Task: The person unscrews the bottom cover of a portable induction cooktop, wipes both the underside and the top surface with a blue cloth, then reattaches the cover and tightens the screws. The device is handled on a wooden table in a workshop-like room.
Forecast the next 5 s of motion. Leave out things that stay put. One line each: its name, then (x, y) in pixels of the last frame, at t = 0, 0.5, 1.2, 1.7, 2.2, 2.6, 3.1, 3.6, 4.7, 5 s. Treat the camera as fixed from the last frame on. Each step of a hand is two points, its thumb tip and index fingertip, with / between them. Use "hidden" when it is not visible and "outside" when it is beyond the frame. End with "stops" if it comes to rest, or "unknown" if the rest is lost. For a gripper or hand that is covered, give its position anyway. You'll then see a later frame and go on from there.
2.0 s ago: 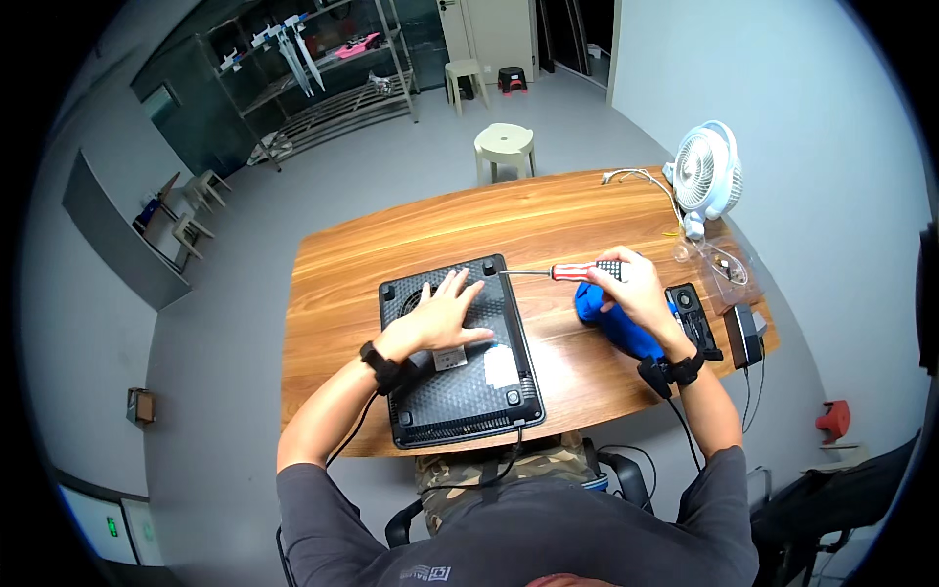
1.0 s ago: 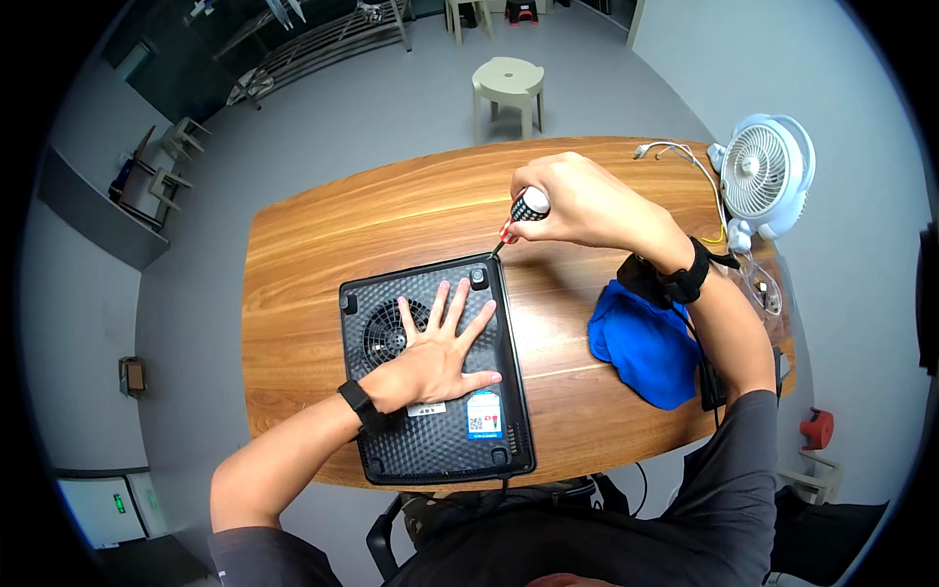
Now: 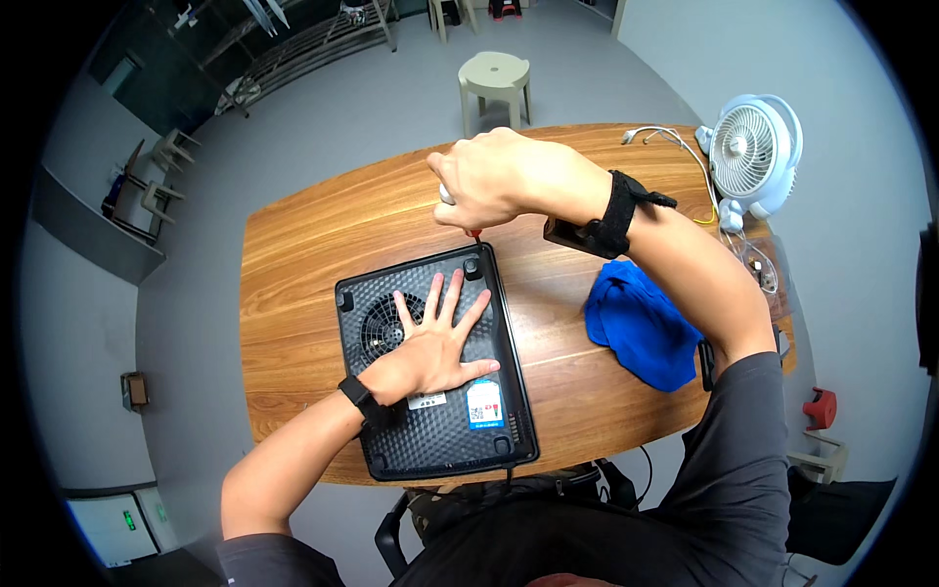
red-handled screwdriver: (469, 227) (473, 229) (472, 215) (480, 221) (488, 226) (494, 230) (494, 222) (497, 228) (497, 227) (496, 218)
right hand: (437, 207)/(465, 186) (442, 205)/(479, 215) (471, 213)/(479, 189) (448, 205)/(480, 194) (460, 195)/(475, 176) (470, 200)/(481, 188) (470, 197)/(486, 184) (469, 210)/(490, 203) (477, 214)/(505, 209) (474, 207)/(508, 198)

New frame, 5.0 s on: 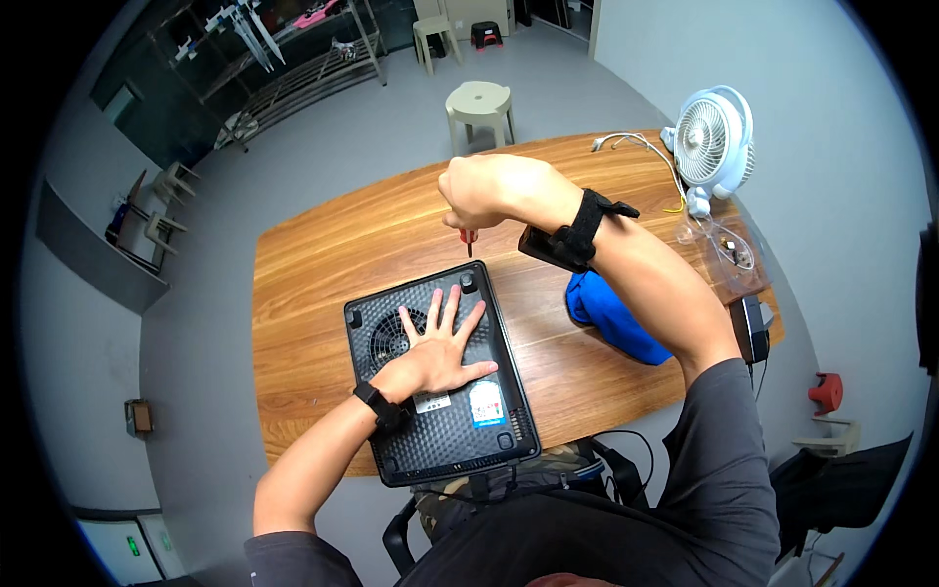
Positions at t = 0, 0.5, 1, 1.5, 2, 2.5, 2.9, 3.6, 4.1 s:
red-handled screwdriver: (468, 235) (447, 234) (405, 268) (343, 332) (345, 345) (354, 348) (384, 334) (413, 328) (423, 326)
right hand: (448, 225)/(478, 217) (445, 218)/(468, 201) (403, 250)/(428, 232) (343, 324)/(355, 301) (345, 338)/(357, 316) (363, 335)/(369, 317) (398, 322)/(405, 308) (430, 316)/(433, 309) (439, 311)/(444, 306)

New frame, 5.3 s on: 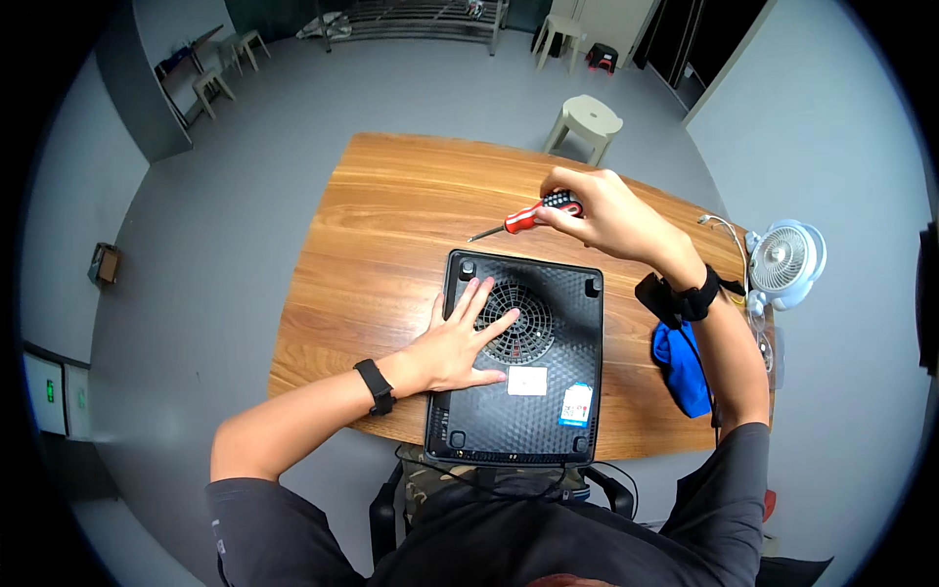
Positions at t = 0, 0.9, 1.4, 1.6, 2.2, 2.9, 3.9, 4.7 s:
red-handled screwdriver: (527, 217) (474, 218) (466, 223) (463, 222) (461, 223) (461, 221) (465, 222) (470, 229)
right hand: (541, 214)/(553, 196) (478, 219)/(491, 202) (459, 226)/(477, 206) (454, 223)/(478, 203) (450, 214)/(474, 203) (444, 192)/(472, 194) (457, 194)/(471, 182) (459, 201)/(481, 188)

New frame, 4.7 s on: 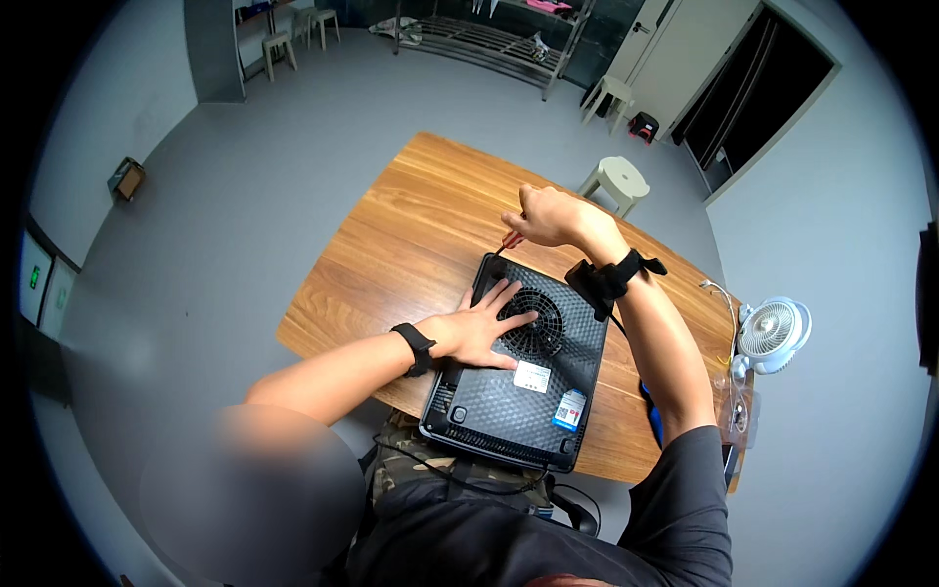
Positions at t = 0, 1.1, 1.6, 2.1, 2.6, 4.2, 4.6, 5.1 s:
red-handled screwdriver: (514, 238) (522, 225) (623, 287) (627, 333) (618, 339) (626, 346) stops
blue cloth: (651, 412) (651, 412) (651, 412) (651, 412) (651, 412) (660, 357) (587, 358) (570, 312)
black portable induction cooktop: hidden (519, 362) (522, 363) (522, 363) (522, 363) (523, 371) (523, 366) (514, 335)
right hand: (511, 212)/(530, 207) (527, 207)/(540, 208) (638, 290)/(635, 289) (628, 342)/(636, 335) (606, 355)/(621, 350) (644, 365)/(670, 340) (549, 364)/(570, 330) (538, 300)/(556, 273)

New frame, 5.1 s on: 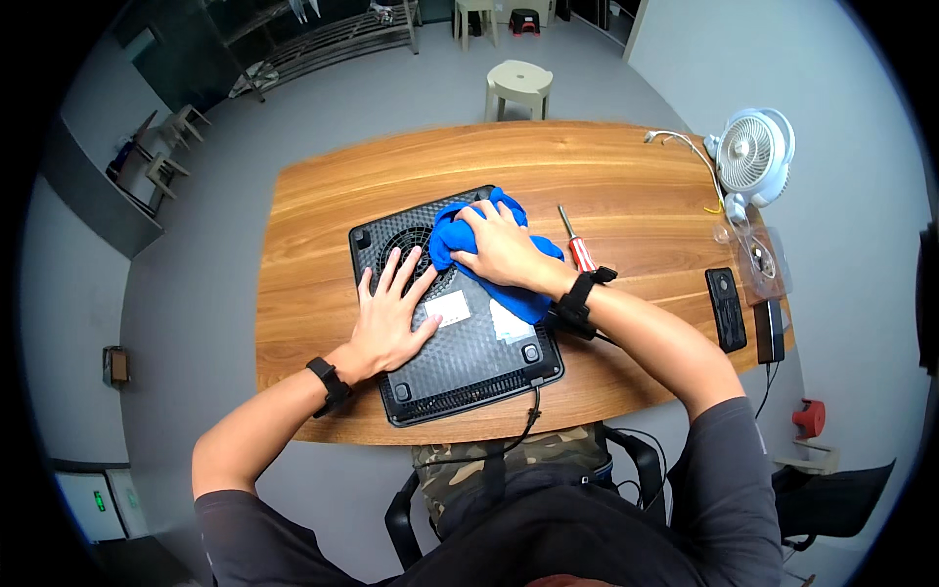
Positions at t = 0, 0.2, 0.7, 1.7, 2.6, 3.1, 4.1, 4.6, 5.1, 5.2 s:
blue cloth: (489, 252) (480, 238) (488, 281) (491, 289) (484, 341) (488, 284) (449, 205) (362, 227) (354, 247) (352, 249)
left hand: (436, 320)/(431, 270) (432, 306)/(424, 260) (429, 294)/(427, 252) (434, 296)/(427, 253) stops
right hand: (454, 257)/(458, 217) (445, 246)/(446, 207) (474, 313)/(474, 264) (484, 303)/(475, 261) (500, 375)/(461, 370) (478, 286)/(457, 258) (419, 192)/(429, 177) (333, 220)/(354, 211) (339, 297)/(342, 272) (343, 302)/(344, 278)

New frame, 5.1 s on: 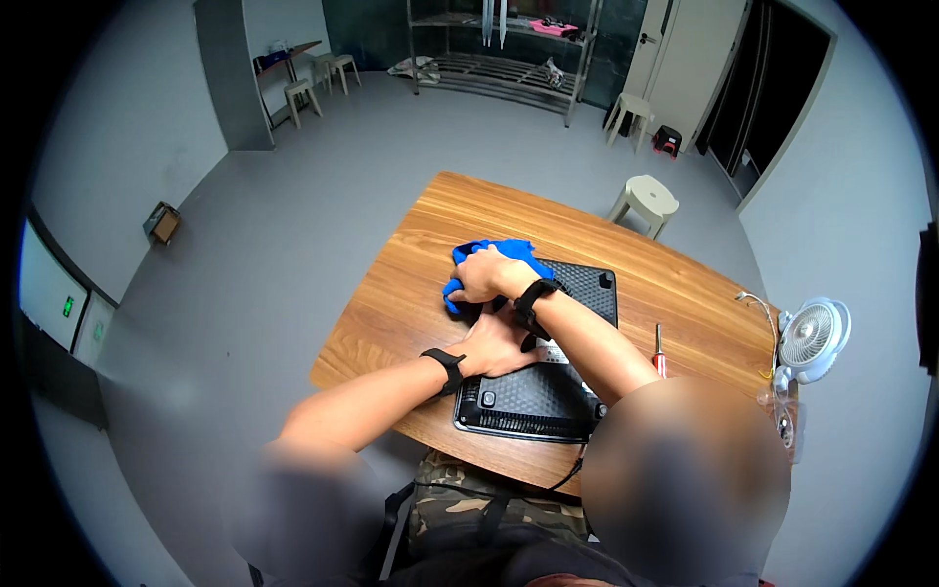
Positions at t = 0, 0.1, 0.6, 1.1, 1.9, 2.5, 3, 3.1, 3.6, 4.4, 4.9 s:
blue cloth: (491, 270) (491, 271) (472, 274) (505, 274) (487, 274) (474, 332) (472, 321) (472, 312) (477, 302) (478, 342) (462, 375)
left hand: (543, 355)/(541, 318) (541, 354)/(538, 319) (541, 345)/(551, 309) (507, 276)/(508, 235) (497, 272)/(508, 240) (472, 333)/(481, 310) (487, 304)/(488, 291) (489, 294)/(489, 281) (492, 287)/(491, 271) (485, 327)/(493, 302) (464, 373)/(475, 343)
right hand: (452, 303)/(460, 284) (455, 309)/(460, 290) (495, 283)/(487, 252) (541, 344)/(555, 291) (533, 346)/(550, 292) stops

